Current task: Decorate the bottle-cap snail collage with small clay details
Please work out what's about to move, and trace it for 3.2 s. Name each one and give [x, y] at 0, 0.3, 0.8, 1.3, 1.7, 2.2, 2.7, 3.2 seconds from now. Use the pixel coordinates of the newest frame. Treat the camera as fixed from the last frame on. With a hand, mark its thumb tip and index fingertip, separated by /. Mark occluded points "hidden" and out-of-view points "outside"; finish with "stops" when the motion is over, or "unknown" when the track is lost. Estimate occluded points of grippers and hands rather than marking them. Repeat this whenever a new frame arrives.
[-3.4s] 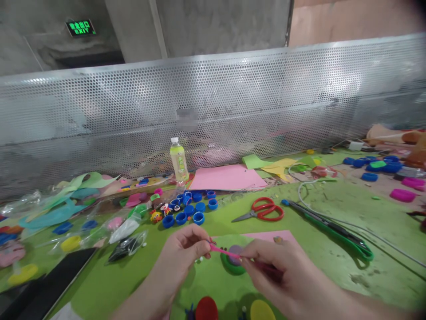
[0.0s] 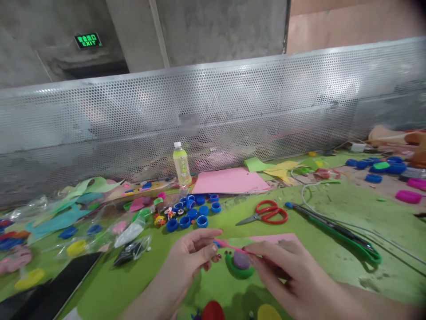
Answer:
left hand: [223, 245]/[220, 235] [223, 250]/[219, 237] [225, 249]/[219, 238] [221, 249]/[220, 247] [218, 243]/[216, 243] [217, 236]/[215, 228] [220, 240]/[214, 242] [218, 235]/[219, 238]
right hand: [257, 258]/[242, 259] [258, 259]/[242, 261] [256, 263]/[251, 277] [244, 257]/[250, 275] [243, 250]/[247, 266] [241, 248]/[246, 266] [246, 249]/[248, 266] [249, 251]/[249, 268]

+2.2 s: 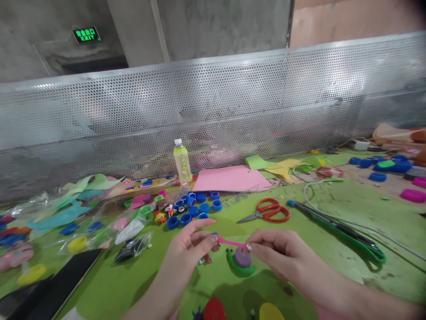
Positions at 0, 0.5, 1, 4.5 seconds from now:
pink clay sculpting tool: [234, 244] [236, 242] [237, 243] [236, 226]
left hand: [218, 234]/[216, 226] [221, 238]/[215, 240] [219, 233]/[220, 236] [190, 231]/[199, 226]
right hand: [243, 246]/[248, 264] [247, 248]/[249, 264] [250, 250]/[251, 266] [253, 234]/[242, 231]

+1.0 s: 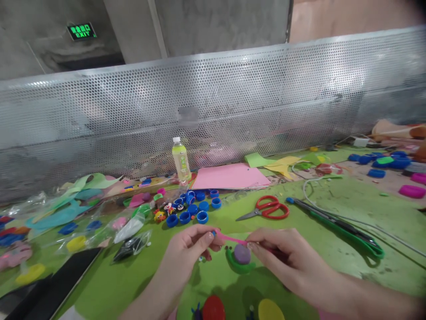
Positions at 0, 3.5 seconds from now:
pink clay sculpting tool: [236, 240] [234, 224]
left hand: [218, 231]/[218, 234] [188, 229]/[197, 224]
right hand: [249, 247]/[249, 263] [252, 231]/[241, 228]

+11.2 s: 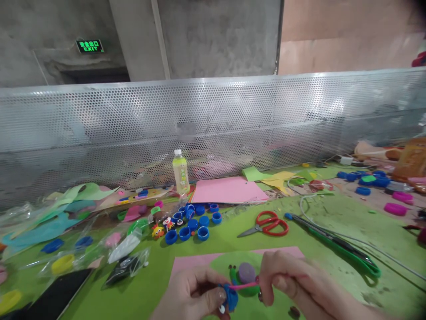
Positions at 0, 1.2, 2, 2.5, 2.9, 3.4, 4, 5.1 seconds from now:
pink clay sculpting tool: [245, 285] [243, 274] [250, 273] [243, 268] [238, 286] [250, 246] [258, 219] hidden
blue clay snail body with white eyes: hidden [225, 286] [221, 282] [223, 279] [227, 286] [224, 261] [231, 230] [231, 230]
right hand: [272, 275]/[267, 304] [249, 250]/[249, 267] [261, 256]/[253, 290] [252, 247]/[249, 271] [258, 286]/[243, 298] unknown

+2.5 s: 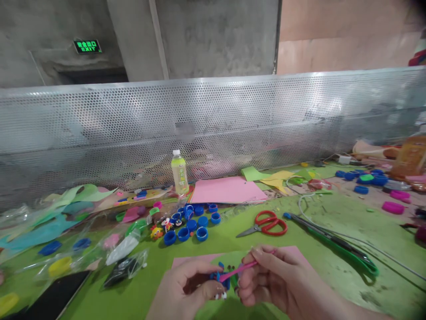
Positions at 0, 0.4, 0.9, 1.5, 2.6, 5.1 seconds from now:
pink clay sculpting tool: [241, 269] [236, 287] [247, 247] [255, 220] hidden hidden
blue clay snail body with white eyes: [222, 280] [225, 287] [222, 261] [230, 231] stops
left hand: [222, 284]/[223, 271] [223, 288]/[227, 280] [215, 255]/[217, 252] [225, 230]/[223, 236] [199, 246]/[202, 250] [200, 254]/[195, 261]
right hand: [250, 247]/[247, 272] [256, 287]/[241, 299] unknown

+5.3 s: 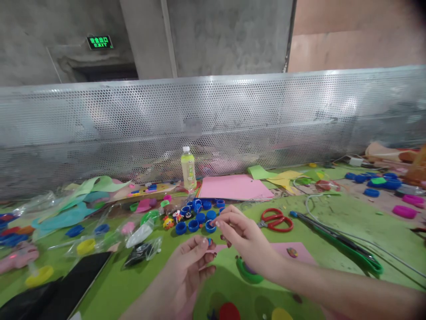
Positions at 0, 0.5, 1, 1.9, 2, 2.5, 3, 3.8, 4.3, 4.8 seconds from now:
small blue clay bit: [210, 242] [214, 254] [218, 265] hidden hidden hidden hidden [226, 273] [225, 273] hidden
left hand: [213, 240]/[206, 247] [219, 260]/[220, 263] [217, 266]/[216, 277] [215, 287]/[239, 280] [215, 285]/[239, 280] [215, 284]/[239, 285] [216, 287]/[240, 288] [225, 283]/[240, 285] [224, 285]/[238, 290] [217, 277]/[233, 284]
right hand: [216, 222]/[213, 231] [216, 225]/[213, 233] [239, 247]/[239, 258] [264, 289]/[246, 282] [267, 292]/[248, 285] [267, 299]/[253, 292] [263, 281]/[250, 284] [260, 275]/[258, 287] [263, 282]/[254, 289] [263, 281]/[251, 290]

